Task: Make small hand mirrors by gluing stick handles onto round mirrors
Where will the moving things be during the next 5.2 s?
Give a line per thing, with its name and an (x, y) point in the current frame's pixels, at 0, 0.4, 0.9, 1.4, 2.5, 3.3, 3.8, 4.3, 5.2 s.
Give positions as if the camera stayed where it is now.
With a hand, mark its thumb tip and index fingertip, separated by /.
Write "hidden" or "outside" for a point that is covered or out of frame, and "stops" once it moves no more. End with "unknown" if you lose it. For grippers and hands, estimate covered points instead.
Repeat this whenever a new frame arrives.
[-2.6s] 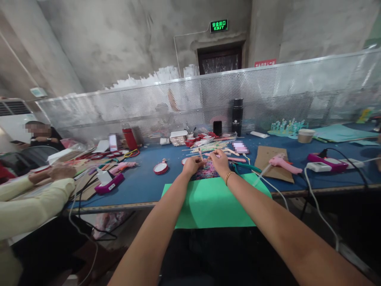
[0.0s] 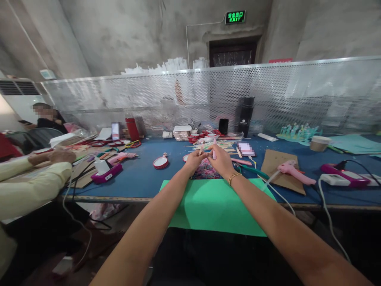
thin pink handle stick: (203, 152) (193, 148) (195, 147) (195, 148) (192, 144) (196, 148) (196, 145) (201, 147) (205, 147)
left hand: (211, 153)/(205, 157) (202, 147)/(197, 152) (204, 148)/(199, 152) (205, 148)/(200, 152) (197, 143)/(197, 147) (202, 147)/(201, 149) (202, 146)/(201, 148) (205, 149)/(205, 151) (209, 148)/(209, 150)
right hand: (208, 154)/(208, 149) (216, 146)/(215, 148) (214, 147)/(215, 151) (214, 147)/(215, 150) (214, 149)/(214, 149) (246, 151)/(246, 153) (215, 152)/(217, 154) unknown

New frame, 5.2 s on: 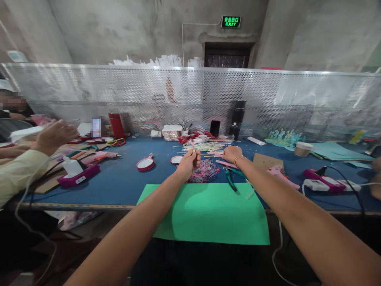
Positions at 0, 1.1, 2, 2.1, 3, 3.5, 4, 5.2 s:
pale pink pen-like stick: hidden (218, 151) (235, 134) (234, 135) (224, 146) (229, 148) (214, 157) (211, 161)
thin pink handle stick: (194, 150) hidden (194, 150) (192, 146) (195, 151) (197, 151) (197, 157) (197, 158)
right hand: (221, 156)/(225, 156) (212, 157)/(215, 157) (226, 132)/(222, 137) unknown

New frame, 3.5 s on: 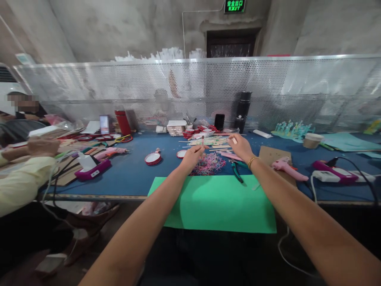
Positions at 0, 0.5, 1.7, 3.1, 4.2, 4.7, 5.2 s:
pale pink pen-like stick: (234, 141) (219, 149) (216, 153) stops
left hand: (207, 147)/(208, 150) (209, 155)/(204, 162) stops
right hand: (229, 140)/(227, 140) (213, 145)/(209, 146) (211, 153)/(211, 156) stops

